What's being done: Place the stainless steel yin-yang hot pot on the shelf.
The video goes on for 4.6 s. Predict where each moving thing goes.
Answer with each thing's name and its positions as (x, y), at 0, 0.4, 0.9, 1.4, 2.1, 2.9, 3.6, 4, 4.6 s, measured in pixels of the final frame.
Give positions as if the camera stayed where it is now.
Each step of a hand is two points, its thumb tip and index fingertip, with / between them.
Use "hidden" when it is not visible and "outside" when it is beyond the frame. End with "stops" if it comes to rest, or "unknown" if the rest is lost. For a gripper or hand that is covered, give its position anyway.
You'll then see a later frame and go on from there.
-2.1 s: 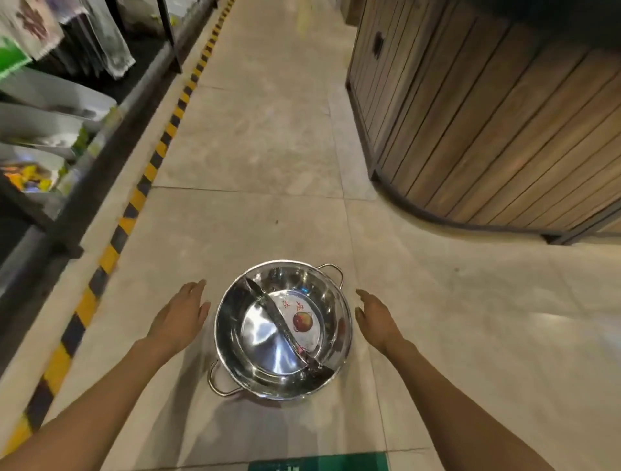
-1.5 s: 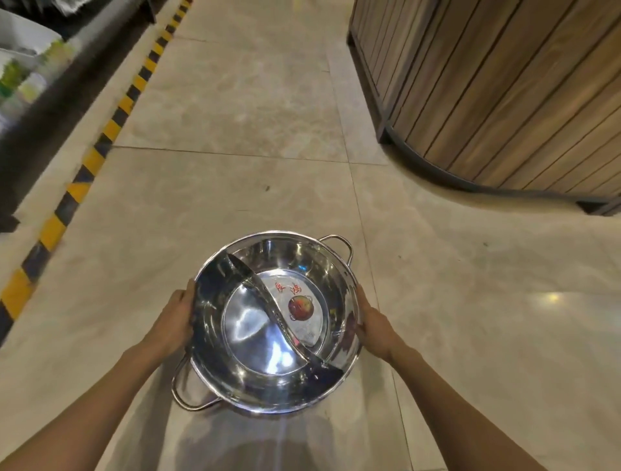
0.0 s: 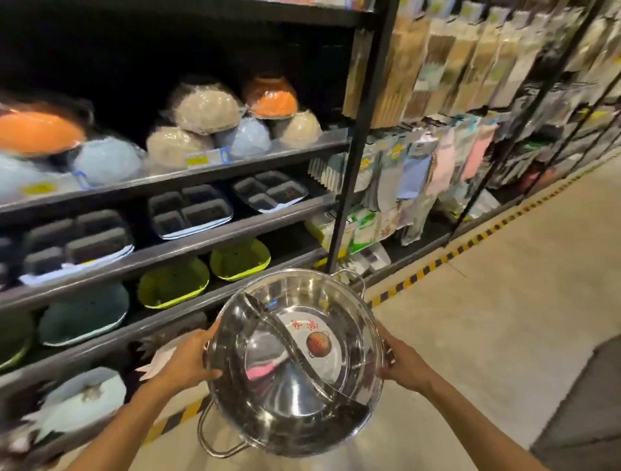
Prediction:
stainless steel divided hot pot: (295, 361) outside hidden hidden hidden hidden hidden hidden hidden
left hand: (225, 373)/(227, 312) outside unknown
right hand: (374, 373)/(372, 317) (208, 406)/(190, 340) outside unknown

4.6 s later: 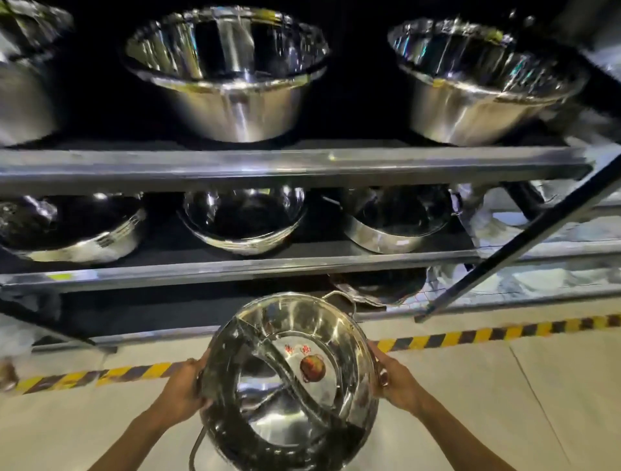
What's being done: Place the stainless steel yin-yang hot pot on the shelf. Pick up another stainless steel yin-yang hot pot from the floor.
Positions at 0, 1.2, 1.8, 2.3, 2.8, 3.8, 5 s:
stainless steel divided hot pot: (290, 385) (265, 285) (266, 279) (261, 287) stops
left hand: (211, 410)/(217, 359) (223, 280)/(222, 274) (226, 271)/(217, 260) (66, 406)/(66, 409) unknown
right hand: (358, 372)/(358, 360) (309, 291)/(314, 268) (306, 282)/(314, 266) (182, 317)/(180, 315) outside unknown

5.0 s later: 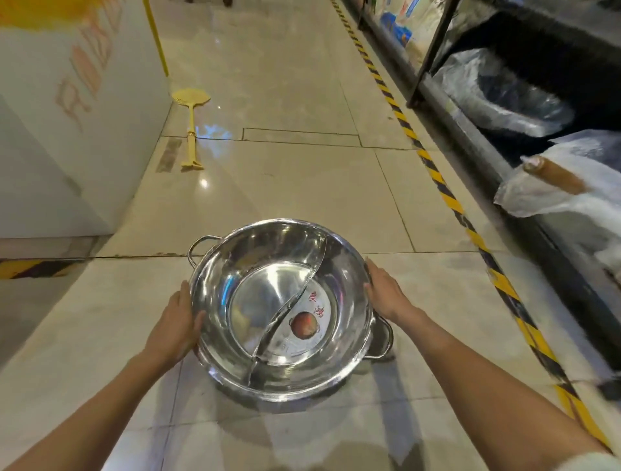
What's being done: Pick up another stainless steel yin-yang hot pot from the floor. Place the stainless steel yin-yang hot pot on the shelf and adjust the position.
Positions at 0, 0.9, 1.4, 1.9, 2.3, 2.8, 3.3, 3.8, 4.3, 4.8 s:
stainless steel divided hot pot: (281, 309) (336, 241) outside hidden hidden outside outside outside outside outside
left hand: (204, 312)/(191, 289) (225, 130)/(237, 84) unknown
right hand: (360, 282)/(361, 261) (519, 159)/(507, 127) unknown

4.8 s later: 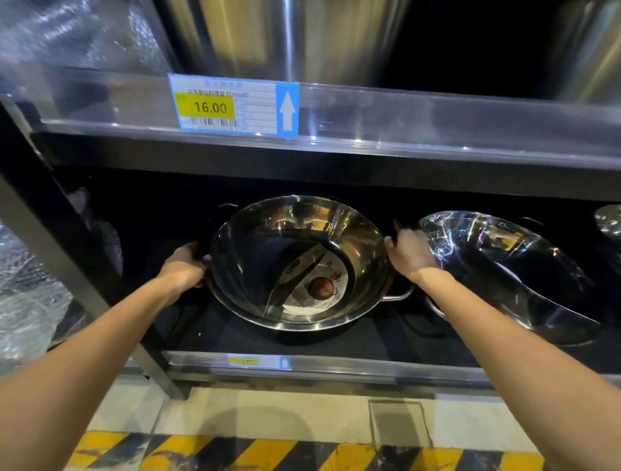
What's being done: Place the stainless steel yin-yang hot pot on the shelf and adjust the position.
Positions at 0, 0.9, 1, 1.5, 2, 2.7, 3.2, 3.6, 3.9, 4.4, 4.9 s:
stainless steel divided hot pot: (506, 276) (506, 276) (506, 276) (506, 276) (506, 276) (506, 276) (508, 275) (499, 277) (497, 278) (488, 278) (494, 282)
stainless steel divided hot pot: (300, 262) (292, 261) (291, 261) (292, 261) (285, 259) stops
left hand: (209, 257)/(202, 244) (203, 259)/(193, 239) (202, 260)/(195, 239) (206, 275)/(193, 250) (198, 269)/(186, 248) (231, 254)/(225, 235) (519, 320)/(461, 298) (509, 321)/(455, 309) (527, 323)/(469, 315) (485, 319)/(448, 297) (466, 309)/(431, 279)
right hand: (392, 237)/(396, 238) (364, 290)/(389, 266) (368, 287)/(390, 264) (372, 285)/(384, 263) (364, 284)/(382, 256) (418, 279)/(421, 280) outside (598, 262)/(594, 248) (595, 266)/(576, 260) (597, 292)/(585, 280) (609, 312)/(600, 311)

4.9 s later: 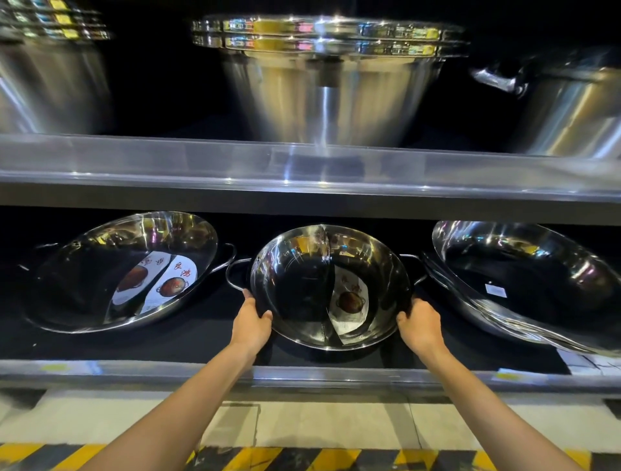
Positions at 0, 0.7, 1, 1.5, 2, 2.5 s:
stainless steel divided hot pot: (329, 287) (334, 276) (334, 277) (333, 273) (334, 273) (331, 280)
left hand: (268, 313)/(248, 286) (274, 295)/(258, 270) (290, 305)/(267, 270) (292, 306)/(276, 271) (292, 305)/(272, 269) (269, 291)/(266, 284)
right hand: (405, 312)/(404, 311) (399, 307)/(398, 306) (393, 309)/(413, 272) (394, 304)/(412, 270) (394, 302)/(410, 270) (408, 302)/(417, 293)

